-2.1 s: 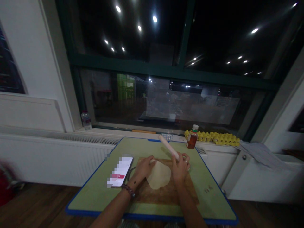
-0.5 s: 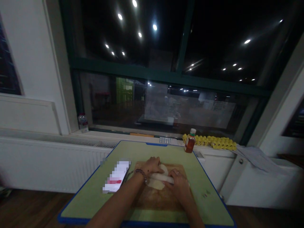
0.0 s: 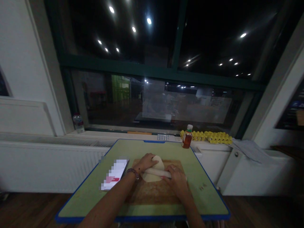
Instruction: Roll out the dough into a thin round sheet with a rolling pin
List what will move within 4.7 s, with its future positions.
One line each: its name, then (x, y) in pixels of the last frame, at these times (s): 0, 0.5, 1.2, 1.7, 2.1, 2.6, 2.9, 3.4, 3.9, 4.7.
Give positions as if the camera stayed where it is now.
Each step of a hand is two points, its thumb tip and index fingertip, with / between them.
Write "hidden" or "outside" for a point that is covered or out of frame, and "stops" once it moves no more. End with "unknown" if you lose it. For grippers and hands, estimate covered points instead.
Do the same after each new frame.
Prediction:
pale wooden rolling pin: (164, 174) (158, 168) (157, 167) (157, 169) (157, 174) (156, 170) (155, 166) (155, 165) (156, 169) (157, 174)
left hand: (158, 162)/(156, 160) (153, 156)/(152, 154) (151, 157)/(148, 154) (154, 161)/(151, 156) (155, 168)/(153, 159) (153, 158)/(150, 149) (149, 151)/(145, 145) (149, 150)/(146, 144) (153, 158)/(148, 152) (155, 162)/(150, 154)
right hand: (165, 176)/(166, 173) (155, 170)/(157, 166) (159, 156)/(160, 155) (157, 163)/(159, 158) (163, 171)/(162, 163) (160, 161)/(159, 156) (157, 155)/(158, 152) (158, 151)/(162, 144) (156, 157)/(159, 150) (160, 167)/(159, 157)

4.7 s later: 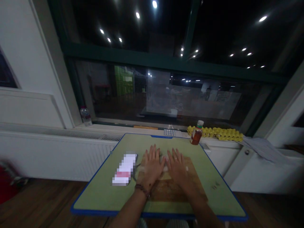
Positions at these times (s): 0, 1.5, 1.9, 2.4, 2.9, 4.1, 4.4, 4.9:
left hand: (164, 157)/(159, 149) (159, 165)/(158, 155) (157, 154)/(152, 146) (161, 163)/(160, 153) (164, 163)/(161, 153) (157, 153)/(151, 146) (158, 153)/(155, 147) (154, 154)/(154, 151)
right hand: (169, 162)/(168, 153) (173, 160)/(173, 151) (171, 146)/(174, 140) (173, 160)/(170, 153) (170, 149)/(172, 144) (170, 143)/(170, 139) (169, 152)/(167, 152) (167, 166)/(166, 161)

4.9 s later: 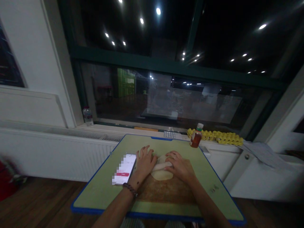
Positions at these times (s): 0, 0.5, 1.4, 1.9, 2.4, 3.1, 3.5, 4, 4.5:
pale wooden rolling pin: (162, 166) (164, 167) (164, 170) (165, 172) (164, 168) (166, 174) (165, 173) (164, 172) (163, 171)
left hand: (154, 156)/(153, 152) (155, 158)/(154, 152) (157, 159)/(156, 149) (159, 166)/(160, 154) (158, 159)/(157, 148) (161, 171)/(161, 158) (160, 169)/(161, 157) (157, 164)/(158, 153) (155, 163)/(154, 153)
right hand: (166, 168)/(166, 163) (171, 149)/(170, 153) (170, 158)/(171, 152) (170, 160)/(171, 152) (168, 155)/(170, 151) (174, 165)/(172, 160) (173, 163)/(173, 157) (173, 163)/(172, 157) (170, 160)/(170, 156)

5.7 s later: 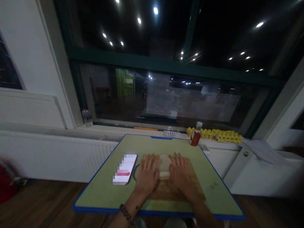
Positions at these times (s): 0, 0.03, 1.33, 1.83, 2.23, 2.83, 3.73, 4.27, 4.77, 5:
pale wooden rolling pin: (164, 174) (164, 174) (163, 170) (165, 175) (163, 170) (165, 175) (162, 168) (165, 174) (163, 166) (166, 173)
left hand: (155, 169)/(159, 158) (155, 170)/(159, 158) (156, 162)/(158, 153) (158, 171)/(163, 161) (157, 163)/(159, 154) (158, 171)/(162, 160) (156, 161)/(156, 153) (161, 170)/(162, 160) (157, 159)/(154, 151) (163, 167)/(161, 157)
right hand: (172, 165)/(170, 157) (172, 166)/(170, 157) (171, 161)/(168, 153) (172, 168)/(168, 157) (170, 161)/(167, 153) (172, 169)/(168, 159) (167, 158)/(165, 152) (170, 166)/(167, 158) unknown

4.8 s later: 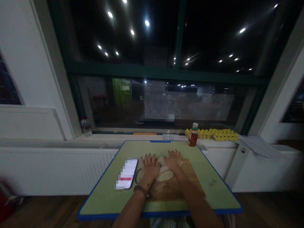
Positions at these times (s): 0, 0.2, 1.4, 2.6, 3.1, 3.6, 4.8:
pale wooden rolling pin: (163, 169) (167, 176) (168, 176) (183, 163) (180, 164) (179, 164) (178, 165)
left hand: (158, 162)/(154, 155) (163, 170)/(161, 160) (166, 171)/(161, 161) (161, 182)/(160, 170) (160, 178)/(167, 174) unknown

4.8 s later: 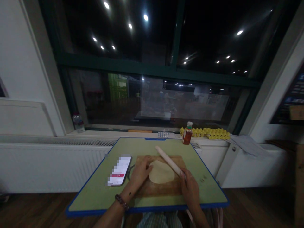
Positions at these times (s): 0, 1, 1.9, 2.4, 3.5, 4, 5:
pale wooden rolling pin: (171, 163) (164, 177) (163, 177) (164, 179) (165, 181) (163, 170) (159, 168)
right hand: (182, 174)/(179, 171) (171, 160)/(168, 159) (169, 164)/(167, 157) (170, 167)/(167, 159) (171, 170)/(168, 162) unknown

